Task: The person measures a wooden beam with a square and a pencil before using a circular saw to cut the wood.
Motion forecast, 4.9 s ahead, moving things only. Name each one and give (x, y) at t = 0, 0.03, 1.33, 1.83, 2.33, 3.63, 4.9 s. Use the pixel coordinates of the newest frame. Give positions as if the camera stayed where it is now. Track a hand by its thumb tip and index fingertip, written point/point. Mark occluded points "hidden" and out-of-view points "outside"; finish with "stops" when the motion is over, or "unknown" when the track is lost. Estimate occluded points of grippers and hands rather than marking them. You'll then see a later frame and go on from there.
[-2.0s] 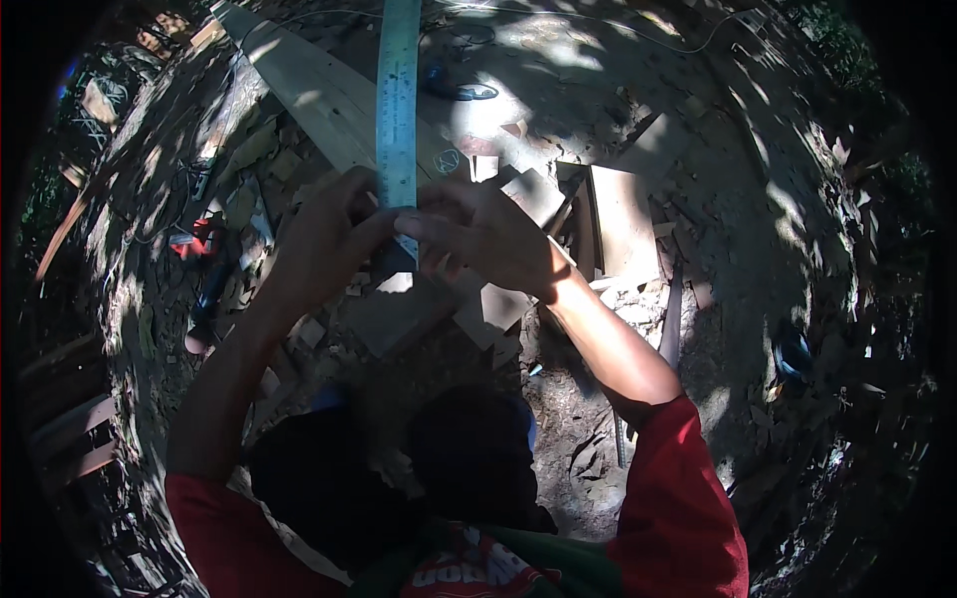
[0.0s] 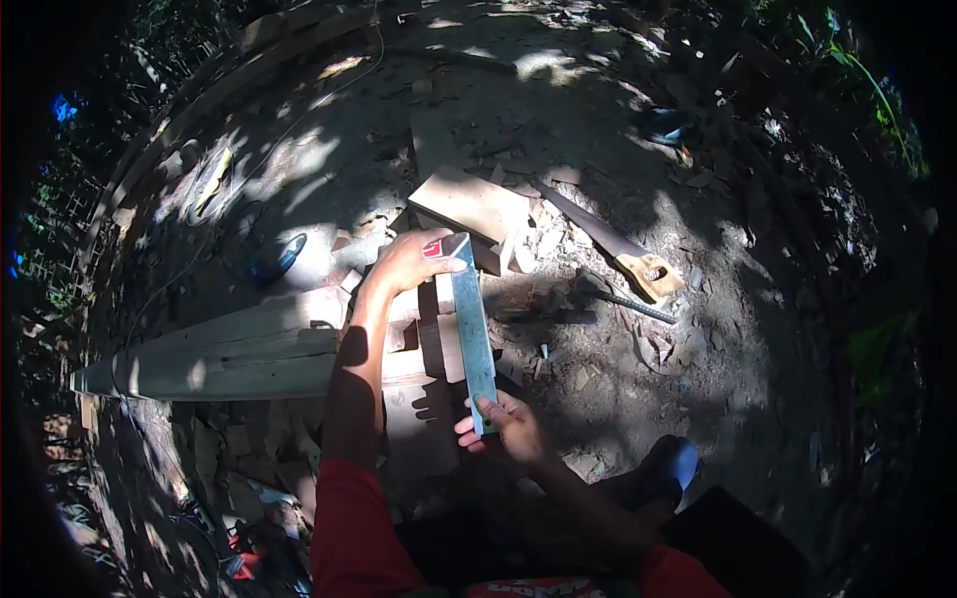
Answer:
steel try square with red and black handle: (470, 317) (468, 318) (497, 315) stops
left hand: (459, 269)/(449, 247) (458, 269)/(448, 248) (470, 237)/(463, 235) stops
right hand: (483, 398)/(468, 405) (482, 399)/(467, 405) (513, 393)/(499, 398) stops

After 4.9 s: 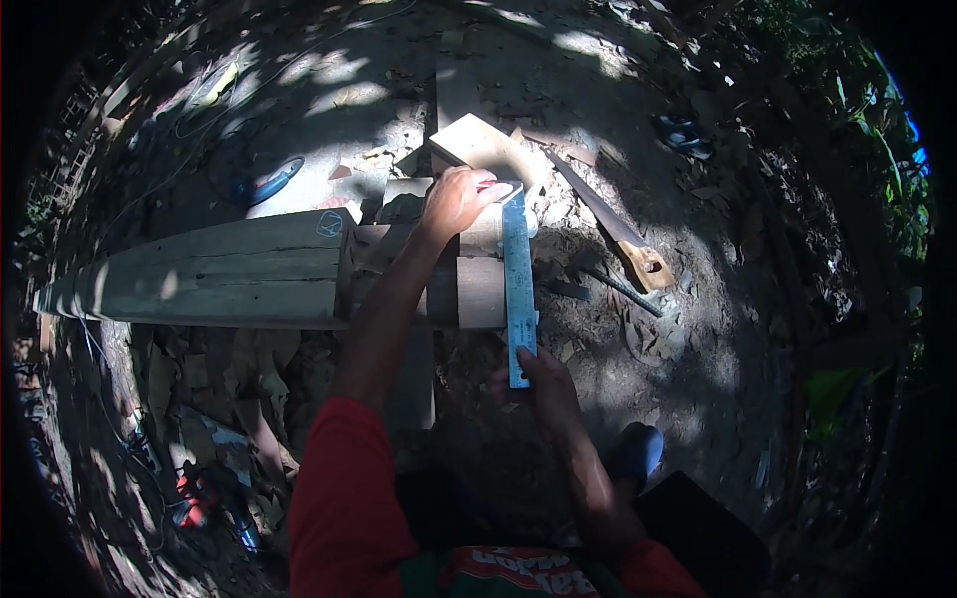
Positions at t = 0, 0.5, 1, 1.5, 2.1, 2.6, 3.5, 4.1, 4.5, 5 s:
steel try square with red and black handle: (517, 269) (514, 272) (529, 270) (528, 255) (526, 256) (524, 253) (525, 232) (329, 88) (425, 122) (480, 242)
black pencil: hidden hidden (810, 517) (538, 260) (514, 271) (514, 244) (649, 236) (550, 118) (625, 66) (560, 165)
left hand: (506, 189)/(493, 182) (504, 190)/(491, 183) (512, 188)/(498, 183) (511, 187)/(497, 184) (510, 187)/(495, 186) (510, 188)/(496, 183) (502, 153)/(475, 156) (468, 37)/(472, 34) (542, 81)/(548, 65) (572, 231)/(550, 195)
right hand: (526, 350)/(505, 354) (640, 351)/(623, 320) (761, 498)/(778, 457) (523, 288)/(516, 283) (511, 305)/(517, 299) (507, 277)/(518, 278) (624, 222)/(612, 231) (503, 123)/(501, 107) (573, 72)/(569, 80) (540, 182)/(532, 178)

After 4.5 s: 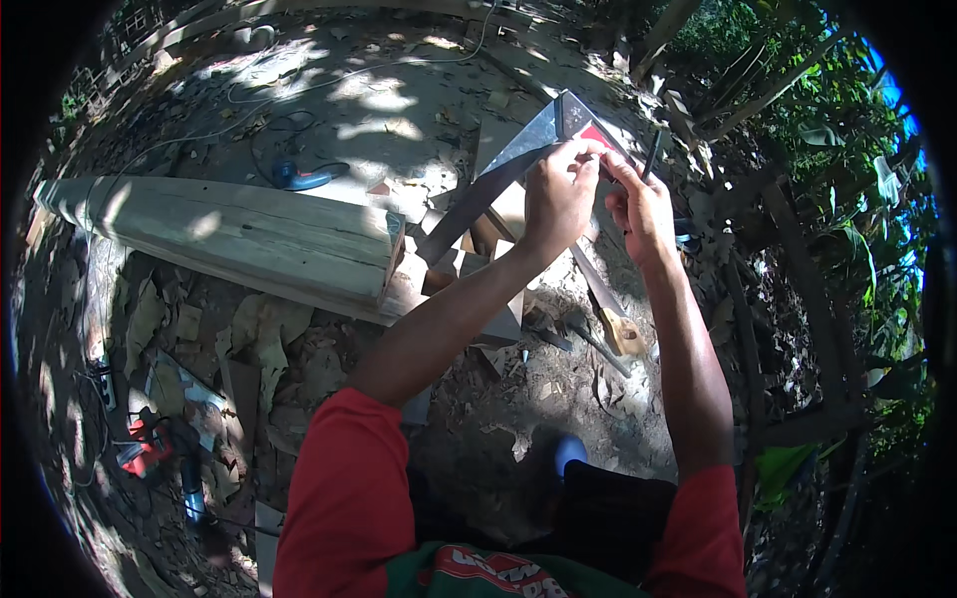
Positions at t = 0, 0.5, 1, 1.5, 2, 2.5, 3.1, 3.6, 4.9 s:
steel try square with red and black handle: (504, 167) (498, 278) (483, 311) (468, 298) (463, 300) (460, 299) (464, 303) stops
black pencil: (648, 164) (575, 231) (568, 237) (548, 235) (551, 244) (549, 241) (553, 241) (554, 240) (585, 242)
left hand: (594, 163)/(599, 153) (577, 282)/(565, 251) (525, 244)/(511, 213) (524, 232)/(496, 240) (523, 237)/(498, 241) (523, 236)/(494, 240) (525, 237)/(499, 240) stops
right hand: (613, 161)/(608, 166) (556, 241)/(550, 237) (545, 244)/(541, 241) (532, 243)/(525, 241) (532, 247)/(532, 239) (532, 247)/(528, 239) (534, 247)/(531, 239) (536, 246)/(533, 237) (574, 239)/(558, 246)

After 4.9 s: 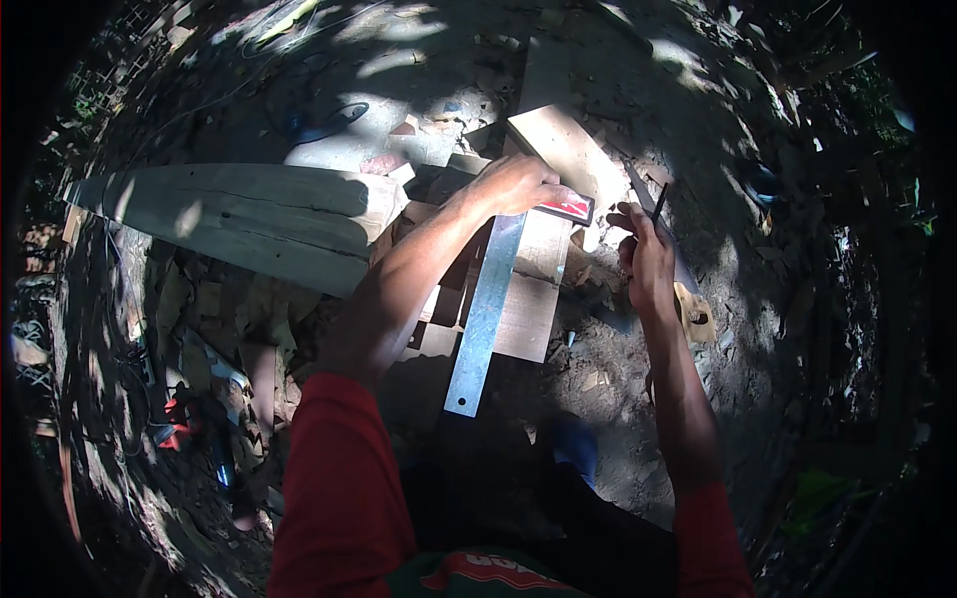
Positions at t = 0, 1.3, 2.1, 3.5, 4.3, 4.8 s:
black pencil: (656, 212) (476, 386) (466, 385) (544, 321) (553, 317) (565, 322)
right hand: (642, 208)/(619, 212) (491, 429)/(467, 400) (477, 435)/(460, 409) (529, 312)/(528, 281) (534, 311)/(534, 281) (552, 320)/(549, 289)

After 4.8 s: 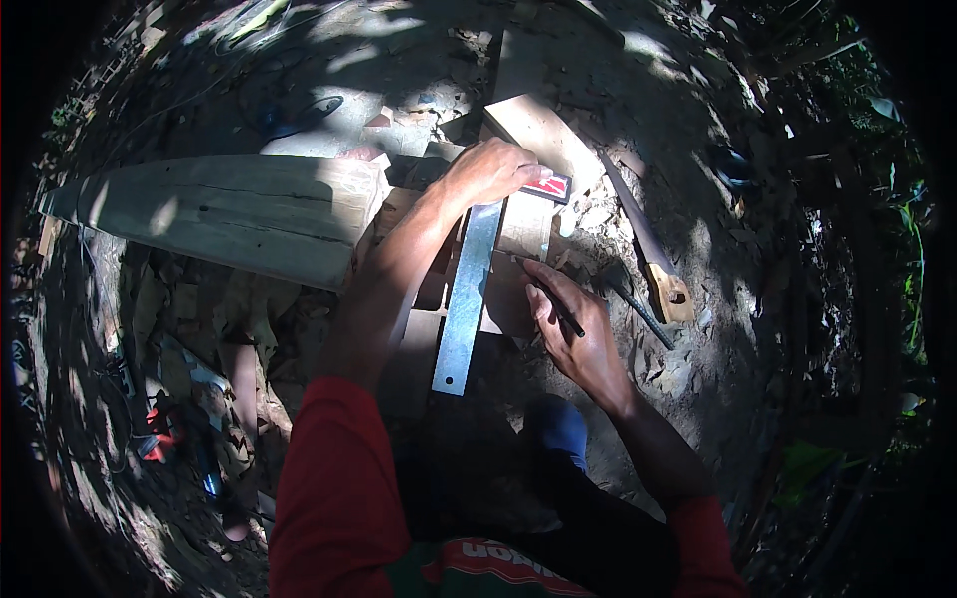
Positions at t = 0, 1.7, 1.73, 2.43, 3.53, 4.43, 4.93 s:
black pencil: (550, 299) (560, 309) (558, 309) (560, 305) (531, 296) (544, 373) (559, 337)
right hand: (538, 297)/(533, 267) (540, 307)/(541, 276) (540, 307)/(540, 276) (541, 303)/(540, 273) (512, 285)/(513, 263) (524, 357)/(518, 321) (537, 327)/(538, 294)

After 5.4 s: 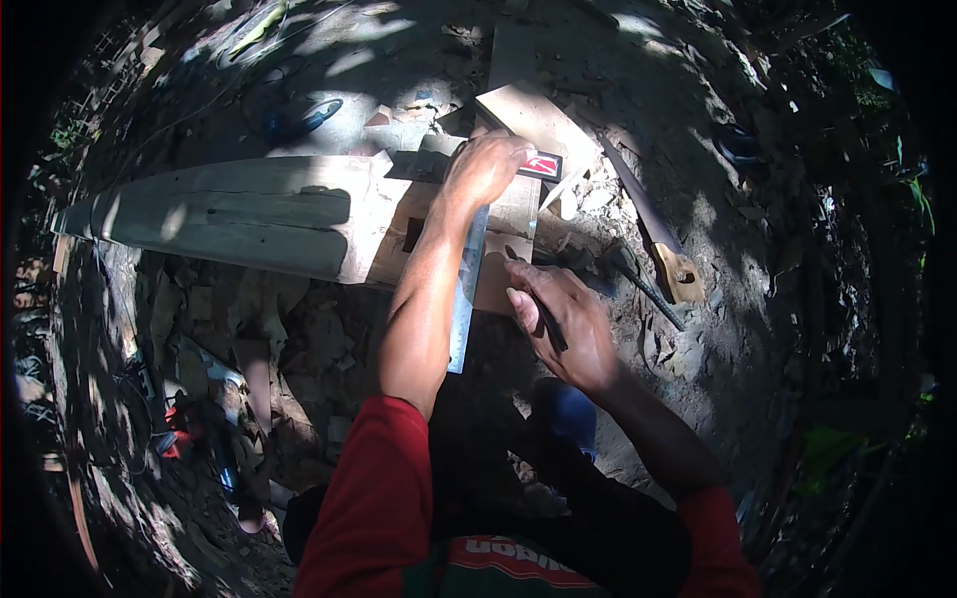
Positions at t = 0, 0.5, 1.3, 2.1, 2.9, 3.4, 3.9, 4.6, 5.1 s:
steel try square with red and black handle: (473, 262) (475, 262) (473, 261) (470, 262) (471, 261) (471, 261) (473, 264) (474, 262) (440, 225)
black pencil: (543, 311) (532, 279) (536, 275) (535, 276) (532, 273) (532, 270) (527, 272) (512, 316) (610, 327)
left hand: (528, 151)/(528, 146) (528, 151)/(527, 147) (530, 152)/(533, 149) (526, 151)/(533, 149) (526, 153)/(531, 150) (526, 152)/(529, 150) (528, 150)/(529, 152) (528, 152)/(531, 148) (479, 105)/(468, 110)
right hand: (521, 299)/(517, 268) (517, 274)/(512, 245) (520, 272)/(519, 243) (519, 276)/(519, 245) (513, 269)/(515, 240) (511, 268)/(514, 238) (508, 269)/(507, 243) (497, 318)/(492, 290) (586, 336)/(568, 313)

